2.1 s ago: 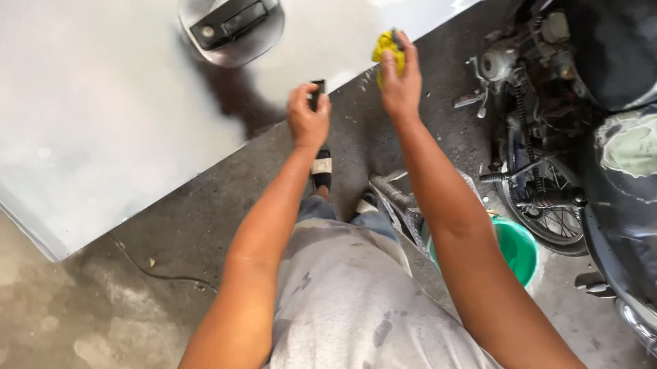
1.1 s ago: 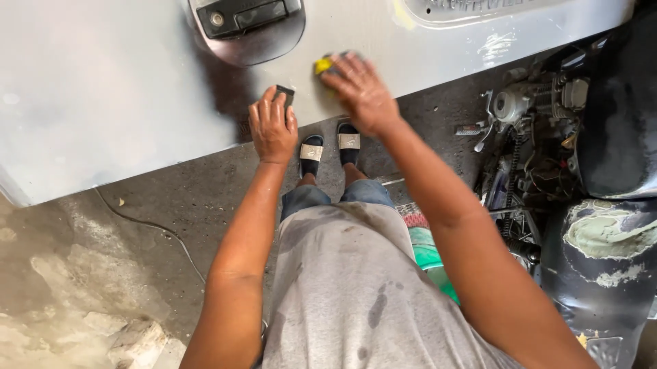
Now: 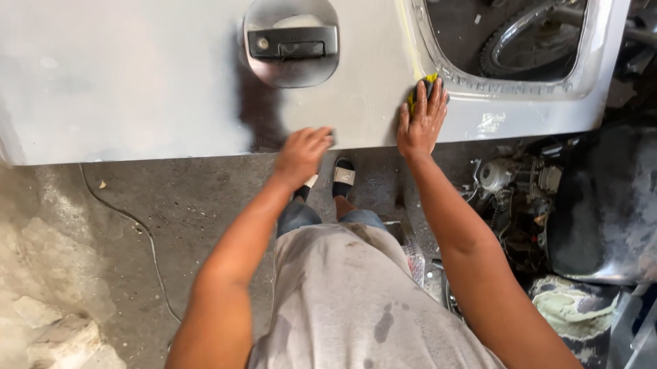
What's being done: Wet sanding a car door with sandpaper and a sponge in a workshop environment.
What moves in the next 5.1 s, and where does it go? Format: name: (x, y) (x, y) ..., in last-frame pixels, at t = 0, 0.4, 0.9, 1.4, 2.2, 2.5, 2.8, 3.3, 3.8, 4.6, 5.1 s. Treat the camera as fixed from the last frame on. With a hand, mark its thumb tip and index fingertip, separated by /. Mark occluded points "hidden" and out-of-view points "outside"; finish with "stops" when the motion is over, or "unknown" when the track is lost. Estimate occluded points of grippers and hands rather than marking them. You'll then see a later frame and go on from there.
black sandpaper block: (330, 137) (384, 137) (377, 137) (346, 140) (362, 151) (362, 153) (320, 143) (328, 128) (292, 136) (167, 103) (196, 62)
yellow and gray sponge cloth: (425, 92) (419, 95) (420, 96) (422, 97) (421, 97) (422, 97) (423, 97) (417, 95) (336, 100) (259, 107) (260, 104)
left hand: (319, 148)/(327, 139) (375, 152)/(383, 145) (368, 151)/(375, 143) (343, 149)/(347, 145) (356, 165)/(361, 156) (356, 165)/(362, 158) (315, 152)/(323, 147) (326, 137)/(329, 131) (289, 148)/(292, 137) (178, 114)/(168, 100) (204, 75)/(202, 61)
right hand: (405, 106)/(420, 82) (398, 106)/(415, 83) (400, 108)/(416, 86) (400, 110)/(417, 88) (402, 110)/(418, 88) (401, 109)/(418, 87) (401, 109)/(418, 87) (397, 108)/(413, 86) (321, 116)/(329, 93) (256, 119)/(257, 97) (256, 121)/(258, 98)

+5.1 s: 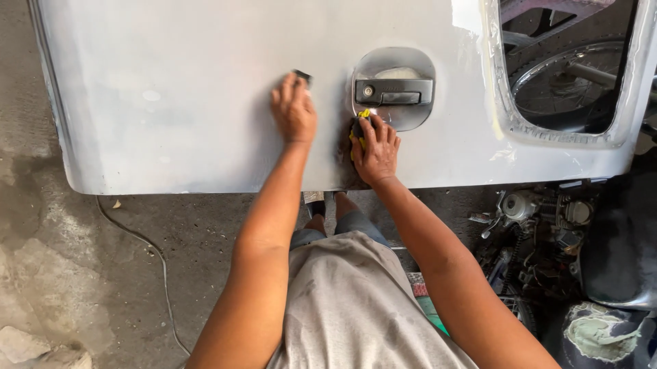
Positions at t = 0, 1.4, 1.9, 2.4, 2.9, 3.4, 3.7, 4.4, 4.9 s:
black sandpaper block: (301, 81) (281, 24) (295, 24) (392, 27) (419, 25) (431, 29) outside (441, 17) (451, 9)
yellow and gray sponge cloth: (362, 126) (364, 124) (389, 14) (448, 30) (444, 36) (449, 41) (450, 41) (453, 40) (459, 38)
left hand: (306, 94)/(306, 81) (293, 37)/(290, 23) (297, 39)/(296, 25) (386, 43)/(392, 29) (411, 40)/(421, 23) (422, 47)/(433, 35) (374, 3)/outside (428, 35)/(436, 16) (440, 25)/(450, 10)
right hand: (355, 141)/(363, 120) (356, 133)/(364, 113) (390, 39)/(392, 13) (437, 55)/(450, 37) (433, 64)/(443, 44) stops

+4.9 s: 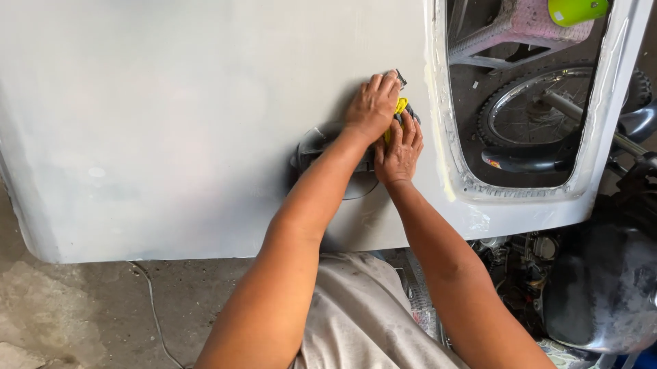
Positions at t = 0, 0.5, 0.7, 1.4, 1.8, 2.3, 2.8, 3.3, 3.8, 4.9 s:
black sandpaper block: (396, 80) (371, 103) (331, 98) (257, 67) (357, 52) (362, 83) (365, 107) (369, 112) (245, 134) (301, 86)
yellow and gray sponge cloth: (401, 114) (395, 116) (395, 117) (394, 116) (396, 117) (391, 116) (391, 116) (392, 118) (319, 40) (406, 138)
left hand: (386, 96)/(396, 80) (365, 121)/(369, 103) (327, 114)/(333, 101) (274, 84)/(269, 65) (345, 69)/(359, 55) (351, 99)/(363, 87) (359, 126)/(365, 108) (357, 130)/(366, 111) (256, 149)/(245, 133) (306, 107)/(306, 82)
right hand: (378, 138)/(390, 119) (380, 137)/(391, 120) (379, 138)/(390, 120) (378, 138)/(388, 121) (379, 138)/(391, 120) (376, 138)/(388, 121) (378, 138)/(390, 120) (377, 138)/(391, 121) (309, 68)/(310, 33) (395, 149)/(409, 130)

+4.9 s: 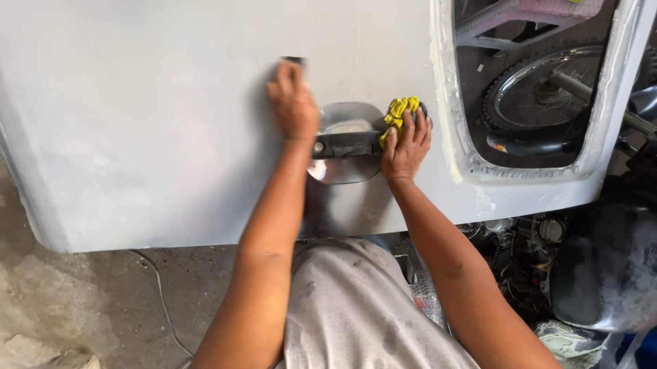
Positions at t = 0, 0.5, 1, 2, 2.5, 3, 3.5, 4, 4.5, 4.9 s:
black sandpaper block: (293, 66) (255, 55) (264, 14) (263, 22) (262, 27) (274, 65) (254, 85) (278, 52) (318, 10) (398, 31)
yellow and gray sponge cloth: (402, 117) (395, 118) (396, 119) (399, 118) (399, 120) (398, 122) (393, 126) (392, 89) (398, 82) (407, 76)
left hand: (299, 87)/(297, 61) (272, 75)/(262, 52) (281, 43)/(267, 15) outside (314, 55)/(276, 29) (316, 101)/(286, 70) (293, 120)/(266, 88) (308, 87)/(279, 54) (352, 43)/(318, 14) (423, 71)/(395, 32)
right hand: (392, 129)/(406, 109) (384, 136)/(396, 112) (385, 138)/(396, 114) (387, 138)/(399, 114) (388, 139)/(399, 115) (387, 140)/(398, 118) (382, 140)/(394, 117) (381, 108)/(394, 81) (383, 103)/(397, 75) (380, 109)/(402, 80)

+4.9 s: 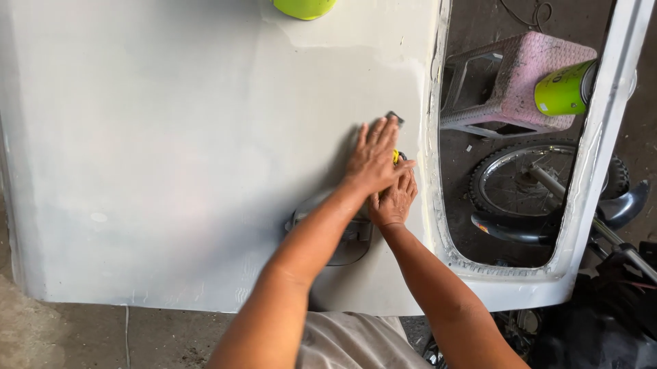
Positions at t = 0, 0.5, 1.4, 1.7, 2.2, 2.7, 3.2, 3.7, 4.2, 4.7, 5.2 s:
black sandpaper block: (393, 121) (389, 113) (370, 89) (316, 95) (299, 165) (318, 163) (372, 185) (383, 192) (329, 183) stops
yellow and gray sponge cloth: (398, 159) (394, 164) (390, 165) (391, 167) (384, 169) (397, 217) (403, 221) (402, 224) (379, 238) (278, 221) (282, 225)
left hand: (413, 159)/(391, 120) (412, 153)/(389, 109) (399, 133)/(373, 91) (345, 129)/(314, 95) (327, 195)/(301, 161) (333, 193)/(318, 158) (370, 216)/(370, 181) (379, 214)/(378, 183) (347, 242)/(342, 208) (289, 243)/(279, 219) (285, 245)/(283, 225)
right hand: (371, 184)/(394, 162) (372, 180)/(395, 160) (374, 180)/(392, 160) (375, 182)/(392, 160) (376, 185)/(386, 166) (390, 231)/(400, 213) (394, 235)/(406, 217) (391, 237)/(404, 219) (378, 247)/(384, 233) (316, 237)/(322, 217) (309, 227)/(323, 203)

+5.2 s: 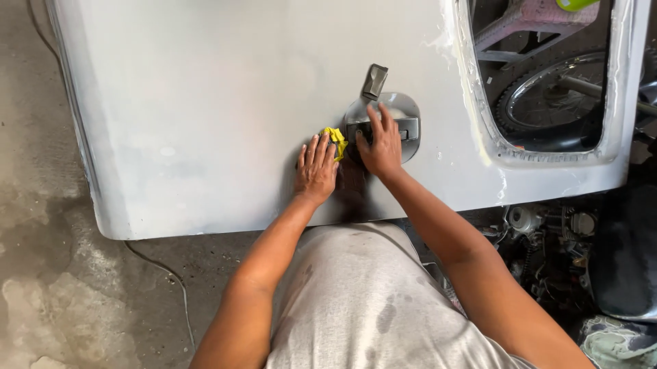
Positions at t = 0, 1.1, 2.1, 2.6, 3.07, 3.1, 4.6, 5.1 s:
black sandpaper block: (374, 82) (431, 51) (416, 45) (381, 39) (359, 40) (333, 55) (285, 149) (312, 114)
yellow and gray sponge cloth: (332, 145) (321, 110) (321, 112) (319, 109) (319, 110) (319, 110) (276, 167) (282, 175)
left hand: (337, 164)/(333, 144) (330, 127)/(319, 108) (331, 126)/(321, 108) (329, 125)/(319, 106) (329, 126)/(319, 108) (329, 127)/(319, 108) (289, 184)/(280, 168) (294, 197)/(279, 171)
right hand: (359, 138)/(369, 108) (397, 75)/(421, 53) (386, 65)/(407, 44) (365, 71)/(375, 44) (348, 80)/(355, 54) (333, 92)/(333, 65) (302, 175)/(287, 156) (318, 153)/(312, 120)

